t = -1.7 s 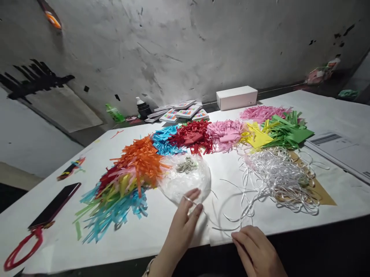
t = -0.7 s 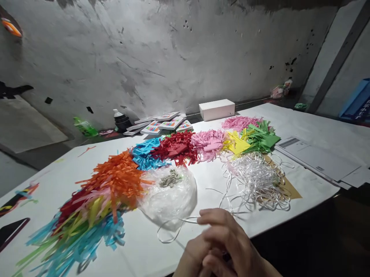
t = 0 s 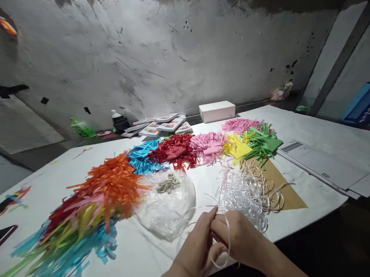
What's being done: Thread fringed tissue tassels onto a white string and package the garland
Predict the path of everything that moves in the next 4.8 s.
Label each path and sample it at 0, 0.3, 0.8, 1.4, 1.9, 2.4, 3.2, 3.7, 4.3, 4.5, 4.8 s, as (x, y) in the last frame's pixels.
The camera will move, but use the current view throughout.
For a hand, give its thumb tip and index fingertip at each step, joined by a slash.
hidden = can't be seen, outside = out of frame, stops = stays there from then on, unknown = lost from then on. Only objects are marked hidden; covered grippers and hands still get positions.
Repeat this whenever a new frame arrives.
length of white string: (224, 223) (206, 212) (219, 220) (221, 220) (199, 194) (217, 204) (203, 209) (198, 177) (213, 205) (224, 216) (215, 202)
tangled bundle of white strings: (246, 197) (249, 197) (243, 197) (243, 199) (251, 201) (241, 202) (241, 201) (255, 204) (244, 202) stops
left hand: (228, 243)/(224, 218) (173, 210)/(172, 230) (217, 228)/(220, 204) (219, 215)/(218, 231) (157, 201)/(153, 209) (219, 212)/(220, 200) (197, 190)/(196, 186) (152, 173)/(143, 175) (230, 194)/(231, 192) (240, 198)/(244, 202) (219, 190)/(217, 199)
right hand: (210, 233)/(213, 237) (242, 207)/(240, 211) (231, 221)/(223, 215) (231, 218)/(220, 212) (260, 192)/(255, 186) (242, 204)/(235, 197) (245, 201)/(240, 194) (266, 192)/(262, 187) (257, 204)/(251, 198) (256, 210)/(248, 203) (262, 206)/(254, 199)

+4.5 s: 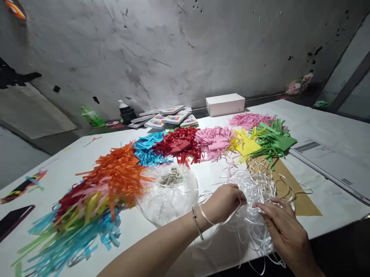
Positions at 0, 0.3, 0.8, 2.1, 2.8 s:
length of white string: (228, 218) (219, 201) (131, 188) (168, 254) (258, 155)
tangled bundle of white strings: (250, 204) (253, 204) (266, 206) (275, 181) (275, 181)
left hand: (246, 200)/(252, 205) (224, 191)/(221, 200) (67, 192)/(50, 197) (197, 276)/outside (260, 129)/(264, 143)
right hand: (265, 214)/(256, 206) (271, 210)/(263, 202) (285, 197)/(281, 191) (198, 267)/(189, 268) (346, 208)/(337, 208)

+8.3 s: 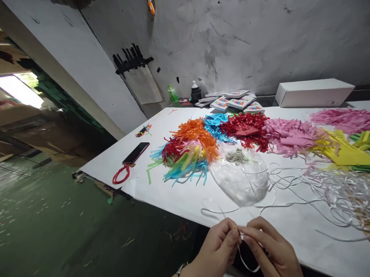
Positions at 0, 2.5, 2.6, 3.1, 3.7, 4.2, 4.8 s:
length of white string: (239, 239) hidden (204, 178) (191, 197) (206, 184) (222, 170) (228, 191)
green tissue tassel: (176, 165) (172, 168) (172, 168) (180, 171) (181, 182) (191, 190) (204, 227)
yellow tissue tassel: (190, 158) (192, 168) (191, 168) (198, 168) (202, 183) (206, 188) (206, 188)
left hand: (237, 229)/(235, 241) (167, 148)/(172, 156) (168, 148)/(172, 157) (160, 156)/(164, 161) (181, 177)/(185, 183) (170, 183)/(165, 172) (209, 201)/(218, 211)

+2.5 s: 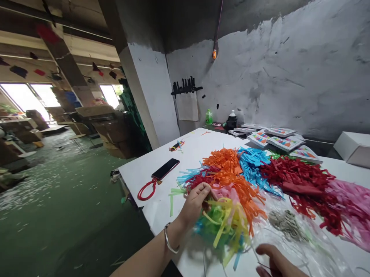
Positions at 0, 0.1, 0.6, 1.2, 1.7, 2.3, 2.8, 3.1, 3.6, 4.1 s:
length of white string: hidden (251, 249) (225, 270) (259, 269) (300, 268) outside outside outside outside outside
green tissue tassel: (215, 219) (215, 220) (220, 223) (226, 250) outside outside outside outside outside outside
yellow tissue tassel: (232, 222) (231, 221) (237, 221) (245, 255) (247, 265) stops
left hand: (212, 186)/(212, 196) (213, 187)/(212, 197) (202, 195)/(202, 199) (228, 244)/(225, 248) (211, 244)/(206, 222) outside outside outside outside outside

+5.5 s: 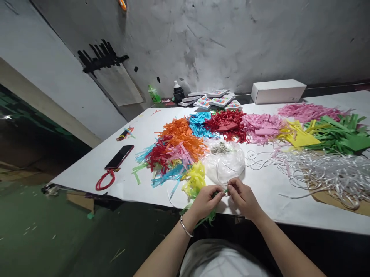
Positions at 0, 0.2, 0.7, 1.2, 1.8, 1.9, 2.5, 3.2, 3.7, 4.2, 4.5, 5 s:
length of white string: (224, 183) (225, 184) (224, 183) (224, 183) (223, 183) (223, 184) (225, 185) (227, 185) (220, 179) (214, 174) (211, 172) (199, 170)
green tissue tassel: (207, 209) (209, 210) (209, 207) (208, 209) (205, 211) (205, 213) (206, 208) (207, 205) (194, 198) (182, 201) stops
left hand: (225, 193)/(227, 197) (225, 192)/(227, 197) (225, 191)/(226, 196) (225, 192)/(226, 197) (224, 194)/(226, 198) (224, 195)/(226, 198) (226, 194)/(227, 198) (226, 195)/(227, 200) (219, 186)/(221, 190) (185, 173)/(188, 172) (175, 179)/(179, 182) (188, 170)/(196, 174)

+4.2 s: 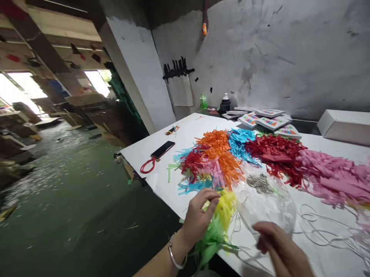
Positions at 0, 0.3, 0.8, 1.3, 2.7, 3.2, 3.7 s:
length of white string: (248, 214) (243, 208) (234, 204) (240, 214) (224, 195) (240, 200) (258, 206)
yellow tissue tassel: (225, 206) (221, 204) (222, 212) (228, 226) hidden hidden (290, 221)
pink tissue tassel: (212, 172) (212, 172) (212, 172) (212, 172) (212, 172) (215, 172) (231, 192)
left hand: (218, 200)/(221, 200) (203, 199)/(206, 203) (222, 199)/(228, 205) (233, 209)/(236, 217) (205, 182)/(207, 189) (217, 170)/(219, 166) (234, 220)/(250, 226)

